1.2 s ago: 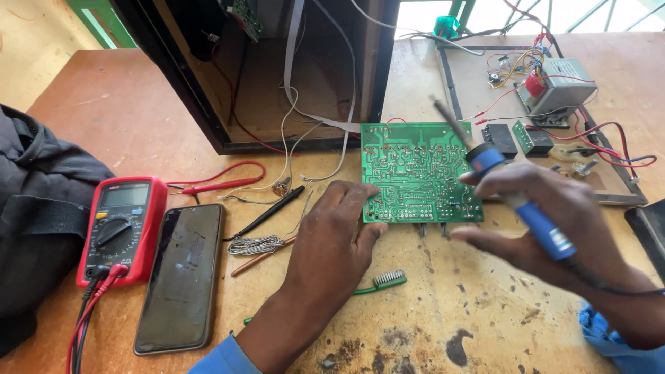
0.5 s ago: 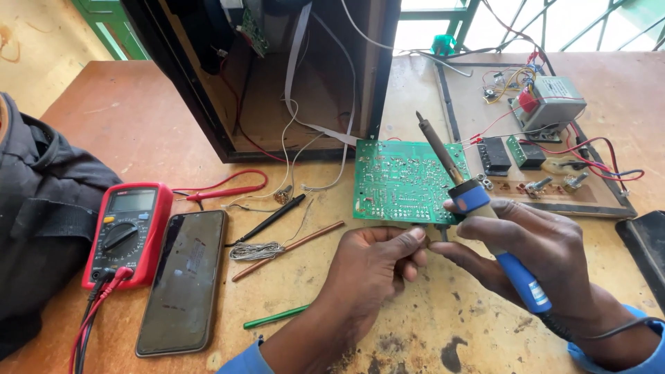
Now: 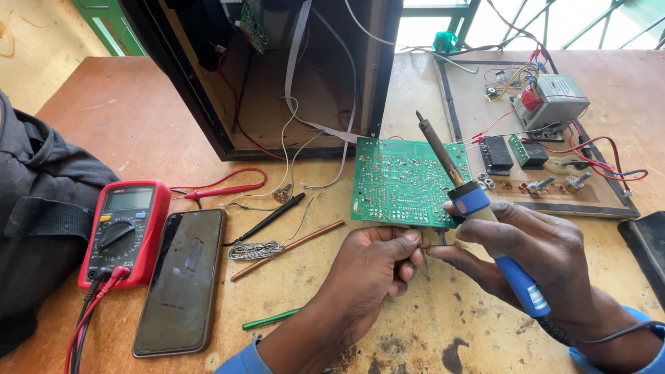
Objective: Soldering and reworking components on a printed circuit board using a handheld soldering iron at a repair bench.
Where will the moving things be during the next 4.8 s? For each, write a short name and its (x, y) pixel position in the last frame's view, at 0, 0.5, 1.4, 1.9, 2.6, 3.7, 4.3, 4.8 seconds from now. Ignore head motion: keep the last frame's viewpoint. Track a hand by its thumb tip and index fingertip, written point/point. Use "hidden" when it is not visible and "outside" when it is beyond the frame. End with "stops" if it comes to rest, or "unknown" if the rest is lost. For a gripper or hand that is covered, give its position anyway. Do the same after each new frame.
blue and grey soldering iron: (479, 212) (477, 207) (476, 208) (480, 206) (477, 208) (471, 219) (463, 230) (512, 253)
left hand: (419, 235)/(422, 247) (430, 237)/(414, 265) (434, 250)/(429, 263) (419, 236)/(399, 257) (404, 240)/(412, 257) (403, 242)/(404, 242) (400, 248)/(407, 247) (394, 241)/(397, 251)
right hand: (436, 259)/(465, 231) (448, 246)/(456, 226) (439, 255)/(456, 228) (438, 251)/(457, 225) (437, 254)/(455, 227) (433, 257)/(451, 241) (430, 258)/(441, 251) (532, 268)/(498, 218)

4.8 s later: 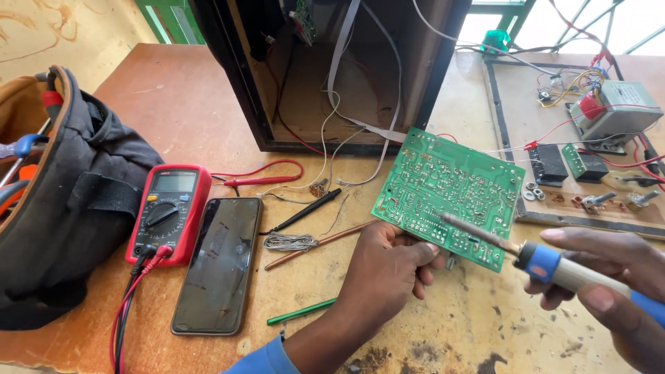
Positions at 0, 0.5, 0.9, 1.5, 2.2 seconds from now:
blue and grey soldering iron: (566, 272) (574, 273) (572, 271) (577, 271) (580, 265)
left hand: (433, 246)/(436, 257) (430, 248)/(423, 251) (428, 259)/(426, 269) (425, 260)/(425, 256) (423, 252)/(418, 250)
right hand: (590, 290)/(551, 232) (592, 277)/(545, 245) (586, 278)/(536, 244) (594, 275)/(540, 244) (604, 264)/(544, 239)

